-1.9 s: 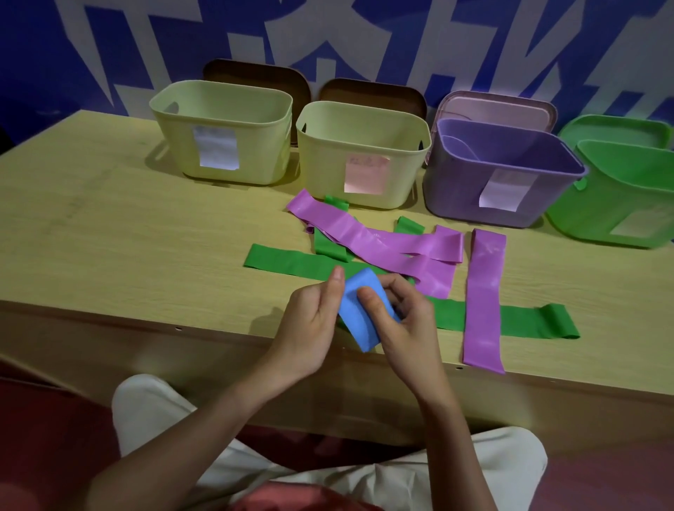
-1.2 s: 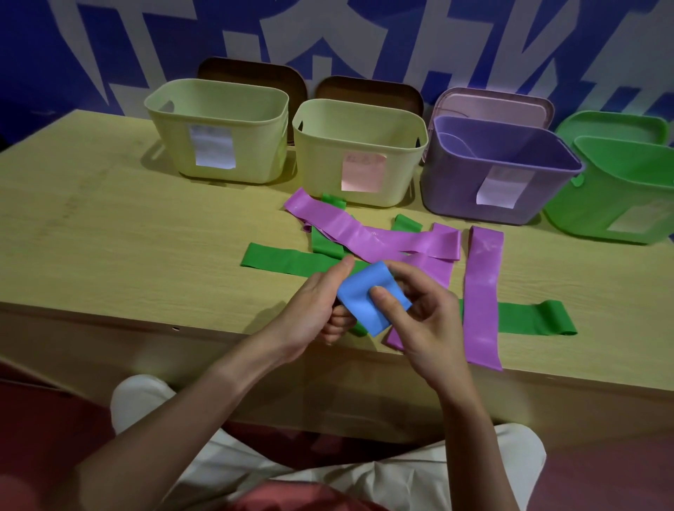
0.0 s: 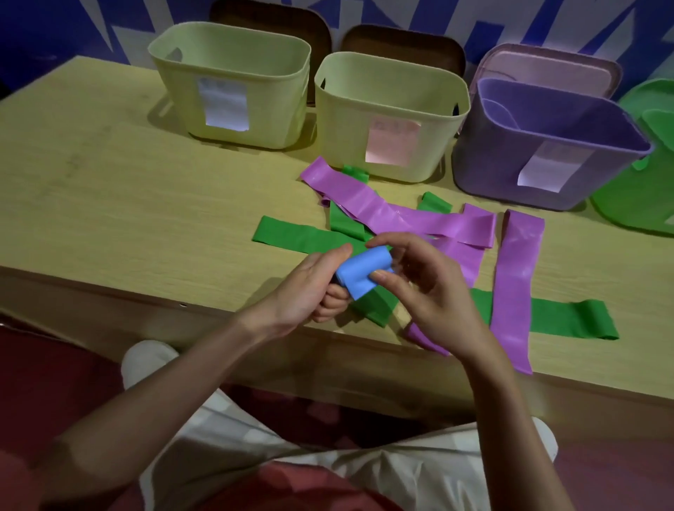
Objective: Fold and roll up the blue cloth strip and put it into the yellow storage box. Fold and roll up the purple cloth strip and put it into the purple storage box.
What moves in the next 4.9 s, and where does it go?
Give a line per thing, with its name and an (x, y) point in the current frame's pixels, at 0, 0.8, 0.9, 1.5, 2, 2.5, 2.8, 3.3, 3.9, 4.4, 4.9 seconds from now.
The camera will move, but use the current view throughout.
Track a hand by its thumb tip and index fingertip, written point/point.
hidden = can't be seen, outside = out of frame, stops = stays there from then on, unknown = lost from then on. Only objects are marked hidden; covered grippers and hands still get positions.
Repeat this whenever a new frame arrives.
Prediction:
blue cloth strip: (363, 269) (330, 198) (328, 188) (304, 123) (247, 42) (259, 99) (261, 110) (260, 111) (260, 106) (260, 106) hidden
purple cloth strip: (364, 204) (364, 204) (364, 204) (364, 204) (364, 204) (364, 204) (364, 204) (364, 204) (364, 204) (364, 204) (368, 233)
left hand: (351, 246)/(332, 283) (316, 185)/(336, 196) (314, 176)/(331, 181) (295, 103)/(299, 110) (244, 33)/(239, 30) (257, 94)/(252, 84) (259, 104)/(254, 92) (267, 101)/(248, 90) (287, 30)/(282, 19) (328, 188)/(330, 179) (322, 170)/(306, 160)
right hand: (371, 271)/(370, 246) (336, 183)/(329, 170) (336, 169)/(327, 150) (312, 109)/(296, 80) (300, 37)/(302, 25) (297, 71)/(299, 51) (297, 71)/(299, 56) (295, 69)/(299, 54) (367, 62)/(375, 44) (411, 188)/(411, 175) (395, 220)/(395, 208)

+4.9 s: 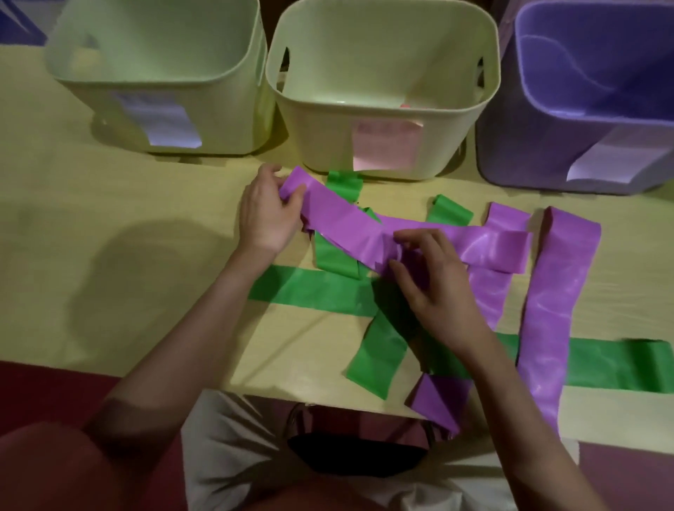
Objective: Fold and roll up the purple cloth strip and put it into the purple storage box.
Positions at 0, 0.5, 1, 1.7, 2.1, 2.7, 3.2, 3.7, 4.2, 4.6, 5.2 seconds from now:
purple cloth strip: (371, 240) (364, 260) (223, 322) (215, 335) (180, 306) (189, 297) (204, 300) (197, 318) (172, 348) (172, 343) (171, 340)
left hand: (301, 186)/(282, 170) (293, 191)/(296, 186) (24, 152)/(32, 138) (145, 236)/(132, 243) (139, 194)/(128, 195) (133, 201)/(135, 198) (162, 230)/(162, 212) (177, 262)/(175, 239) (247, 390)/(245, 383) (242, 375)/(235, 378) (240, 371)/(237, 378)
right hand: (395, 259)/(394, 239) (353, 250)/(377, 185) (322, 331)/(326, 333) (297, 358)/(306, 347) (229, 362)/(229, 363) (236, 358)/(242, 357) (260, 351)/(248, 358) (255, 373)/(242, 361) (267, 373)/(255, 365) (260, 360)/(257, 359) (257, 355)/(260, 348)

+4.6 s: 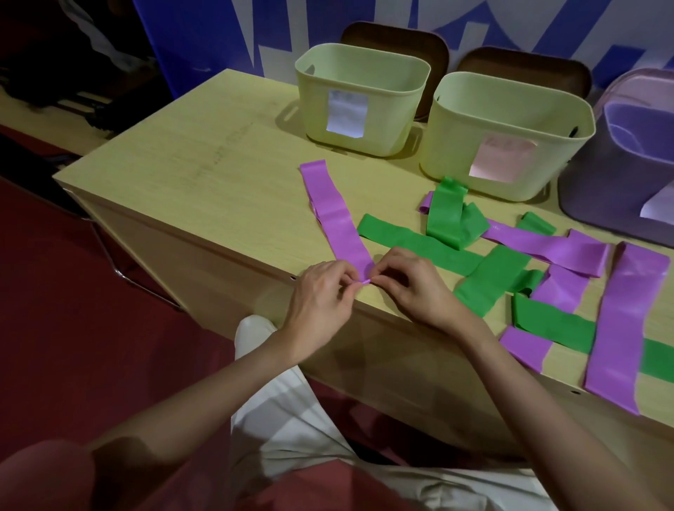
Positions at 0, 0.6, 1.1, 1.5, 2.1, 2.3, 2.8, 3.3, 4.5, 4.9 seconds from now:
purple cloth strip: (337, 223) (337, 222) (338, 223) (338, 222) (335, 218) (335, 217) (333, 213) (332, 210) (481, 323) (500, 340)
left hand: (357, 283)/(353, 281) (356, 280)/(355, 281) (353, 281)/(352, 282) (350, 277)/(345, 280) (345, 265)/(340, 260) (341, 261)/(337, 258) (335, 252)/(331, 246) (346, 261)/(340, 257) (468, 256)/(465, 280) (502, 275)/(483, 304)
right hand: (372, 279)/(370, 277) (371, 274)/(375, 268) (372, 277)/(373, 273) (369, 266)/(373, 259) (371, 276)/(364, 266) (375, 276)/(362, 261) (382, 277)/(359, 252) (378, 269)/(355, 244) (492, 277)/(513, 275) (521, 304)/(545, 304)

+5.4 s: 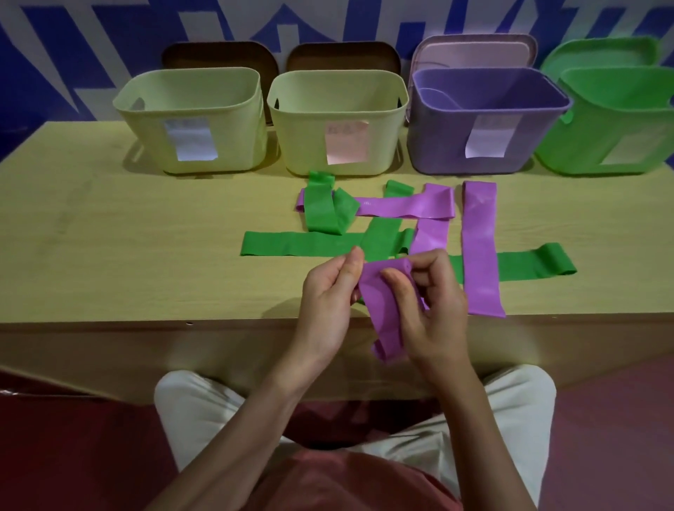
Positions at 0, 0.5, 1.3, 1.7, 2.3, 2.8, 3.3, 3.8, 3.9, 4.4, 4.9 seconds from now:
purple cloth strip: (383, 301) (397, 303) (412, 305) (410, 308) (401, 297) (409, 300) (404, 293) (403, 288) (399, 283) (395, 278) (400, 286)
left hand: (358, 249)/(363, 288) (375, 257)/(378, 274) (394, 252)/(403, 293) (393, 263)/(401, 296) (372, 249)/(404, 281) (391, 252)/(399, 291) (373, 238)/(377, 282) (378, 230)/(383, 276) (374, 221)/(380, 269) (370, 236)/(380, 257) (370, 226)/(380, 268)
right hand: (386, 269)/(397, 266) (395, 269)/(410, 275) (407, 279)/(423, 273) (409, 278)/(417, 276) (405, 276)/(414, 247) (407, 272)/(411, 269) (404, 260)/(409, 250) (406, 253)/(409, 256) (406, 253)/(405, 242) (401, 258)/(412, 247) (402, 265)/(410, 251)

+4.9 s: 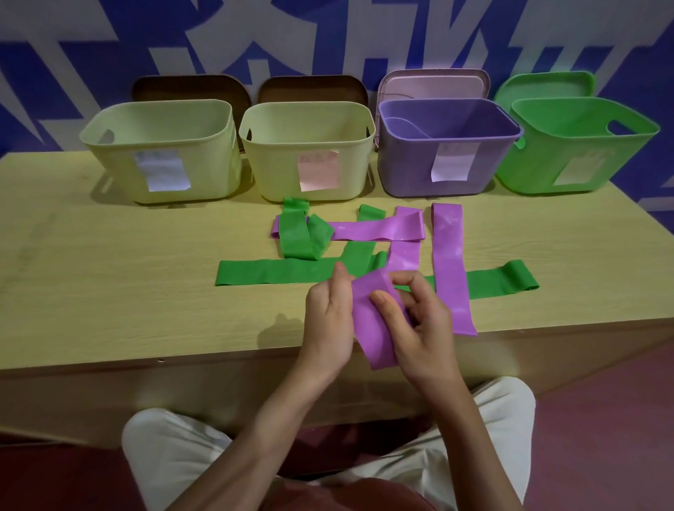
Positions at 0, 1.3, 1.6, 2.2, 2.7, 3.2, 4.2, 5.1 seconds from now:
purple cloth strip: (372, 314) (382, 307) (385, 310) (376, 306) (371, 304) (383, 304) (392, 298) (381, 297)
left hand: (341, 256)/(352, 297) (363, 260)/(367, 295) (365, 260)/(367, 308) (355, 275)/(358, 297) (343, 259)/(344, 307) (362, 263)/(361, 300) (375, 268)/(377, 303) (366, 260)/(361, 300)
right hand: (372, 294)/(379, 280) (380, 289)/(389, 283) (381, 290)/(386, 298) (372, 290)/(377, 279) (363, 293)/(369, 280) (382, 293)/(384, 281) (393, 291)/(396, 255) (386, 287)/(389, 253)

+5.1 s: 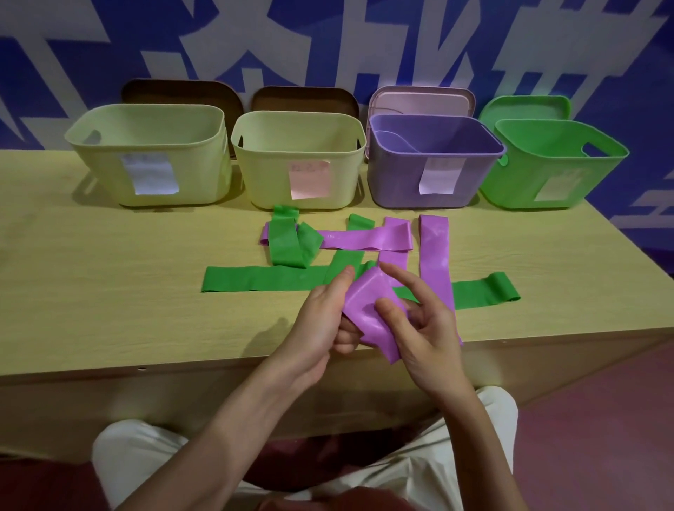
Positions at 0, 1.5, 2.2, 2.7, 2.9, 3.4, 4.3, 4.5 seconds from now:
purple cloth strip: (371, 306) (384, 297) (381, 286) (380, 294) (382, 288) (392, 263) (418, 159) (431, 145)
left hand: (356, 269)/(351, 308) (373, 260)/(358, 315) (362, 262)/(356, 307) (370, 282)/(347, 316) (372, 269)/(355, 314) (382, 278)/(388, 252) (410, 172)/(407, 155) (421, 148)/(430, 140)
right hand: (376, 296)/(379, 262) (388, 288)/(389, 264) (388, 292)/(392, 252) (383, 295)/(387, 268) (390, 289)/(390, 272) (397, 266)/(410, 258) (426, 149)/(425, 144) (437, 139)/(442, 135)

